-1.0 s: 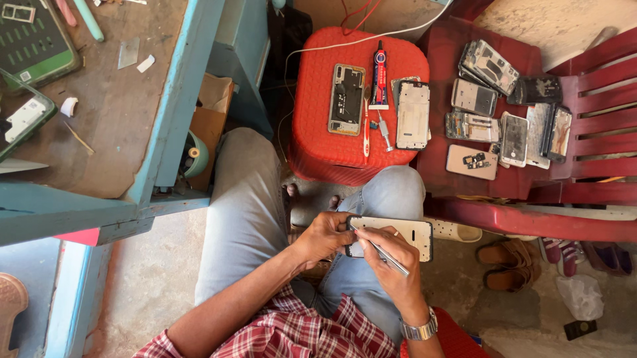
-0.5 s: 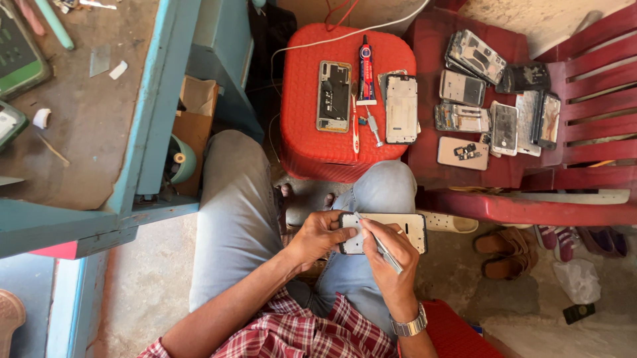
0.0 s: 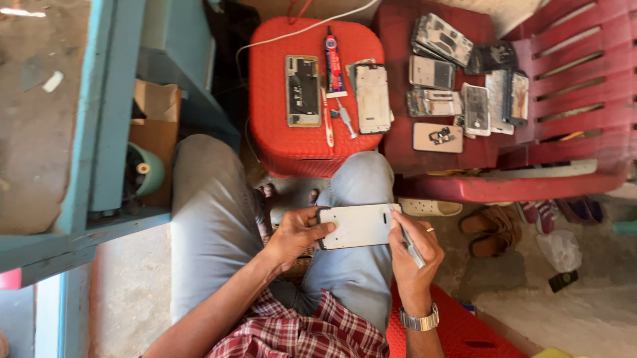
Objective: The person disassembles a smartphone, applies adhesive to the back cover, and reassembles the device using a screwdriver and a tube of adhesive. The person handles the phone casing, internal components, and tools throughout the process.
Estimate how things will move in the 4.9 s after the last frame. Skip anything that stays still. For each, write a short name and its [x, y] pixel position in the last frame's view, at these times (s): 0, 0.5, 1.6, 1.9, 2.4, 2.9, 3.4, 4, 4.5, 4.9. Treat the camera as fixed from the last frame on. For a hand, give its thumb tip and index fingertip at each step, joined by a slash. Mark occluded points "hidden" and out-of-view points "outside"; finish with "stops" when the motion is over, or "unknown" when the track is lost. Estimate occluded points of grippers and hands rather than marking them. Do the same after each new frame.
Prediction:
white phone frame with black rim: [359, 226] [364, 225] [356, 233] [355, 235] [354, 234] [355, 234] [356, 232] [363, 228] [367, 216] [370, 218]
silver metal craft knife: [410, 245] [432, 243] [383, 221] [378, 224] [354, 232] [352, 234] [383, 223] [394, 227] [370, 239] [354, 243]
left hand: [333, 227]/[337, 218] [332, 231]/[331, 218] [356, 239]/[362, 235] [355, 240]/[362, 236] [350, 243]/[356, 240] [350, 242]/[355, 241] [356, 239]/[363, 234] [343, 226]/[347, 212] [334, 221]/[333, 218] [335, 224]/[333, 223]
right hand: [395, 223]/[397, 210] [421, 224]/[426, 213] [370, 202]/[373, 190] [364, 204]/[367, 191] [345, 215]/[346, 198] [335, 216]/[335, 203] [372, 204]/[376, 191] [376, 210]/[377, 194] [351, 220]/[353, 207] [338, 230]/[338, 213]

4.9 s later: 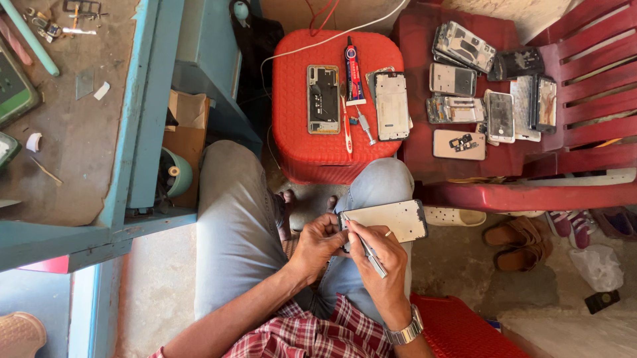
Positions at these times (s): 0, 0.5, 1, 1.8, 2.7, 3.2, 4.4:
white phone frame with black rim: [384, 226] [382, 227] [378, 228] [375, 229] [389, 243] [381, 235] [376, 238]
silver metal craft knife: [367, 250] [379, 247] [409, 242] [427, 241] [440, 246] [420, 225] [381, 234]
left hand: [350, 232]/[348, 230] [350, 232]/[349, 229] [349, 231]/[346, 231] [345, 231]/[343, 230] [372, 284]/[369, 285] [374, 249]/[379, 241] [368, 257]/[369, 251]
right hand: [351, 236]/[351, 220] [365, 231]/[367, 217] [395, 229]/[400, 215] [418, 225]/[424, 212] [434, 227]/[438, 213] [405, 210]/[405, 195] [372, 217]/[375, 201]

